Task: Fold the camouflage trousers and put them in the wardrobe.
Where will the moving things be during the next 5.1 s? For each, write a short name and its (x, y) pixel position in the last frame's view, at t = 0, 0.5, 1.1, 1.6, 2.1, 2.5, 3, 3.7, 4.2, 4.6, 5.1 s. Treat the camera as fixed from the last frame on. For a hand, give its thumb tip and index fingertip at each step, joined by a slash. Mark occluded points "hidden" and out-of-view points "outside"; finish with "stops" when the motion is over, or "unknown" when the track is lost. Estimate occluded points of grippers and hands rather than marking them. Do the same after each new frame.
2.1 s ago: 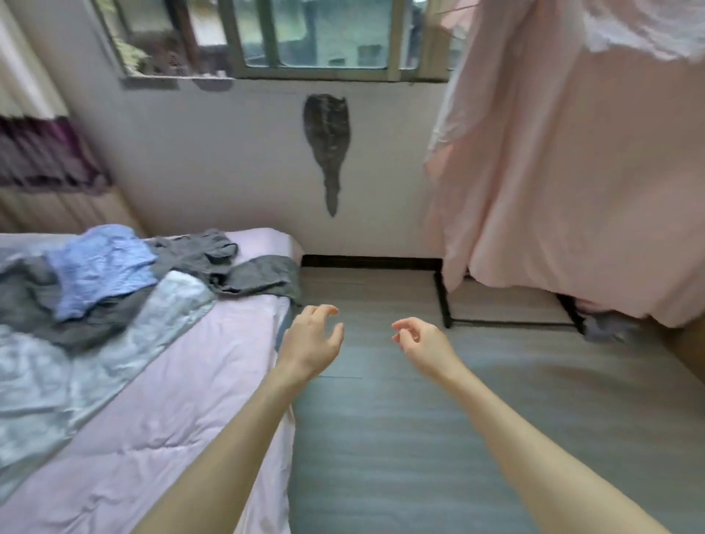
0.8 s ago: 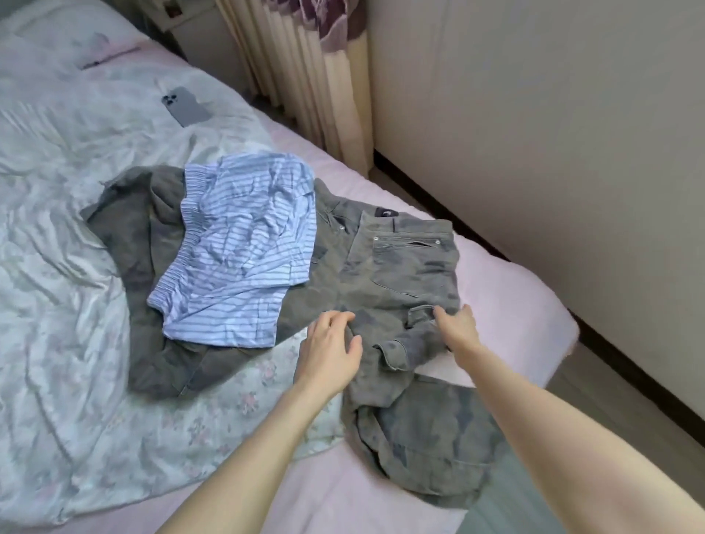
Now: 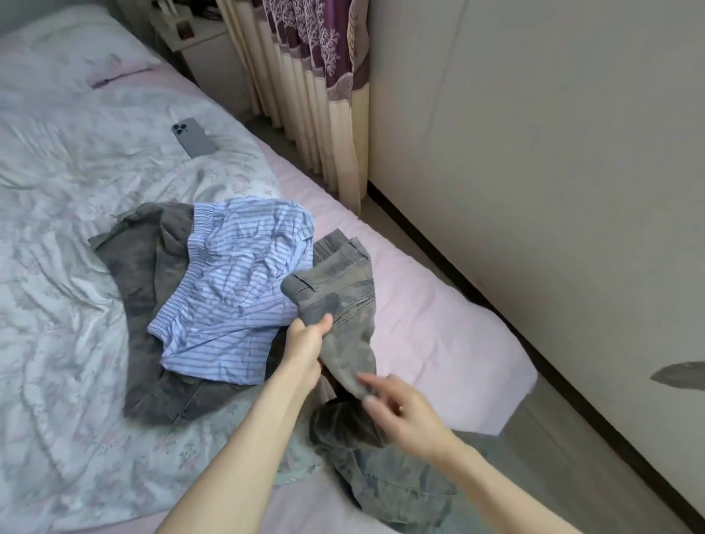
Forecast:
camouflage trousers: (339, 325) (370, 363) outside hidden hidden hidden hidden hidden outside (154, 494) (180, 441)
left hand: (330, 318)/(328, 310) (454, 529)/(466, 485) unknown
right hand: (367, 391)/(355, 370) (419, 394)/(403, 364) unknown

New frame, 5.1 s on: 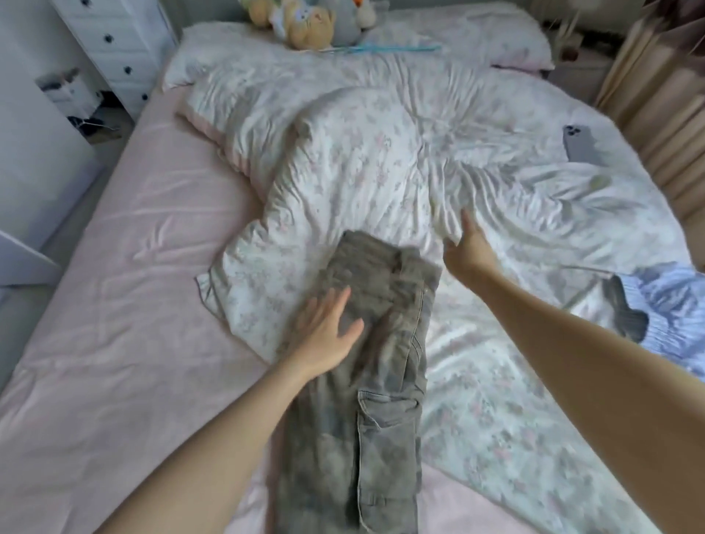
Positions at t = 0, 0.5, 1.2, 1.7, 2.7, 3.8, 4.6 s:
camouflage trousers: (358, 391) (358, 391) (351, 444) (353, 472) (338, 450) outside (312, 508)
left hand: (362, 319)/(347, 283) (371, 319)/(364, 291) (309, 320)/(315, 315) (358, 386)/(351, 342) (320, 349)/(303, 332) (301, 528)/(307, 447) (246, 513)/(242, 466)
right hand: (448, 239)/(463, 205) (383, 301)/(382, 276) (370, 318)/(357, 294) (377, 349)/(378, 319) (386, 338)/(379, 324) outside/(350, 446) (333, 491)/(333, 447)

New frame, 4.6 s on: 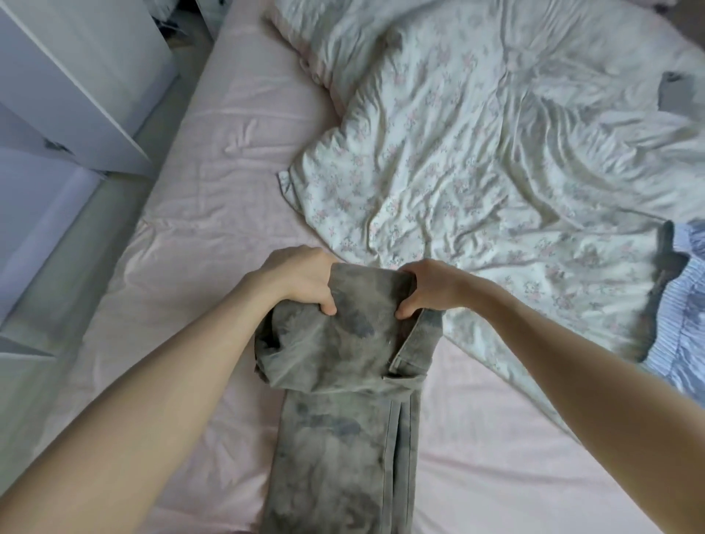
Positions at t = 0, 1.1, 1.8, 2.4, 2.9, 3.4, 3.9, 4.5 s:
camouflage trousers: (347, 374) (348, 395) (345, 411) (350, 414) (349, 342) (360, 391) (362, 401) (90, 517)
left hand: (335, 314)/(331, 288) (373, 425)/(363, 427) (369, 530)/(376, 516) (337, 358)/(344, 298) (318, 335)/(317, 306) (341, 388)/(318, 366) (358, 381)/(353, 344) outside/(34, 502)
right hand: (395, 315)/(395, 293) (365, 357)/(363, 311) (372, 366)/(372, 334) (373, 352)/(387, 328) (385, 317)/(383, 293) (406, 394)/(421, 370) (389, 408)/(416, 371) (163, 469)/(218, 417)

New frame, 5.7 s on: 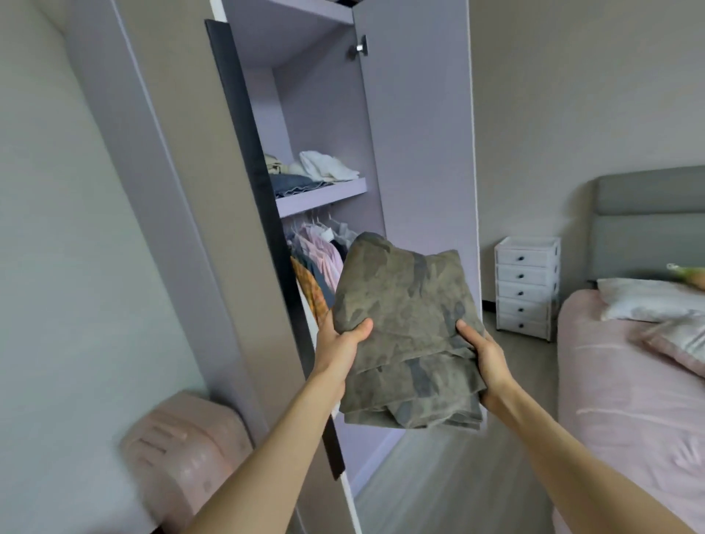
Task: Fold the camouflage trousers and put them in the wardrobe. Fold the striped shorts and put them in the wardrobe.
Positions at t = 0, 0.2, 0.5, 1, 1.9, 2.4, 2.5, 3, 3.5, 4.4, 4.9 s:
camouflage trousers: (408, 336) (415, 291) (403, 241) (328, 170) (249, 171) (258, 180) hidden hidden hidden hidden hidden
left hand: (370, 316)/(352, 301) (379, 281)/(362, 268) (375, 236)/(365, 230) (297, 171)/(290, 169) (220, 179)/(206, 166) (312, 337)/(297, 338) (340, 387)/(326, 392) outside unknown
right hand: (452, 323)/(448, 322) (456, 279)/(455, 282) (429, 230)/(426, 235) (348, 158)/(344, 154) (258, 178)/(251, 171) (316, 328)/(314, 334) (338, 374)/(340, 382) outside unknown

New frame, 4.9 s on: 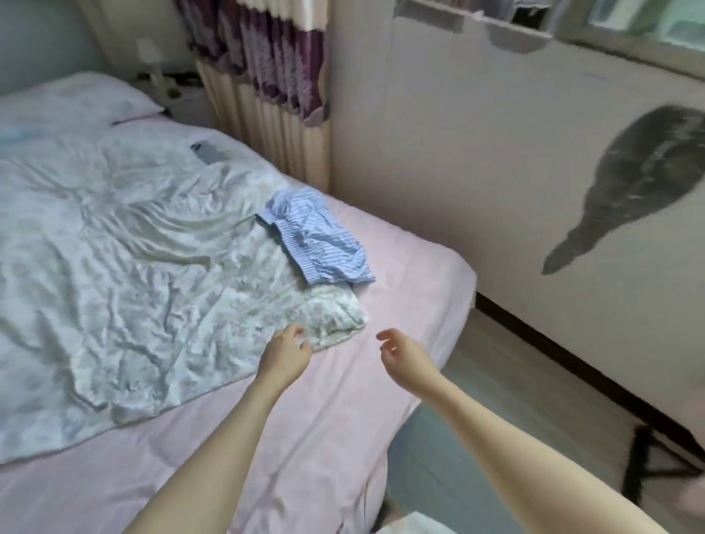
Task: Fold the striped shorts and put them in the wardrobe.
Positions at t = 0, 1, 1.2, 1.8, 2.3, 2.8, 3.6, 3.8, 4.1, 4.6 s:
blue striped shorts: (317, 237) (303, 251) (305, 286) (311, 333) (304, 312) (338, 338) (299, 378) (273, 349) (297, 315) (231, 210)
left hand: (303, 342)/(300, 329) (273, 326)/(252, 284) (283, 357)/(278, 305) (262, 275)/(257, 276) (268, 238)/(282, 234) (284, 259)/(274, 241) (240, 313)/(264, 300) (234, 287)/(249, 268) (254, 303)/(234, 273) (200, 270)/(197, 234)
right hand: (387, 349)/(377, 339) (306, 306)/(291, 301) (324, 337)/(304, 336) (353, 238)/(344, 231) (292, 317)/(292, 231) (305, 269)/(284, 249) (321, 359)/(307, 303) (296, 328)/(291, 315) (289, 268)/(293, 272) (290, 239)/(270, 211)

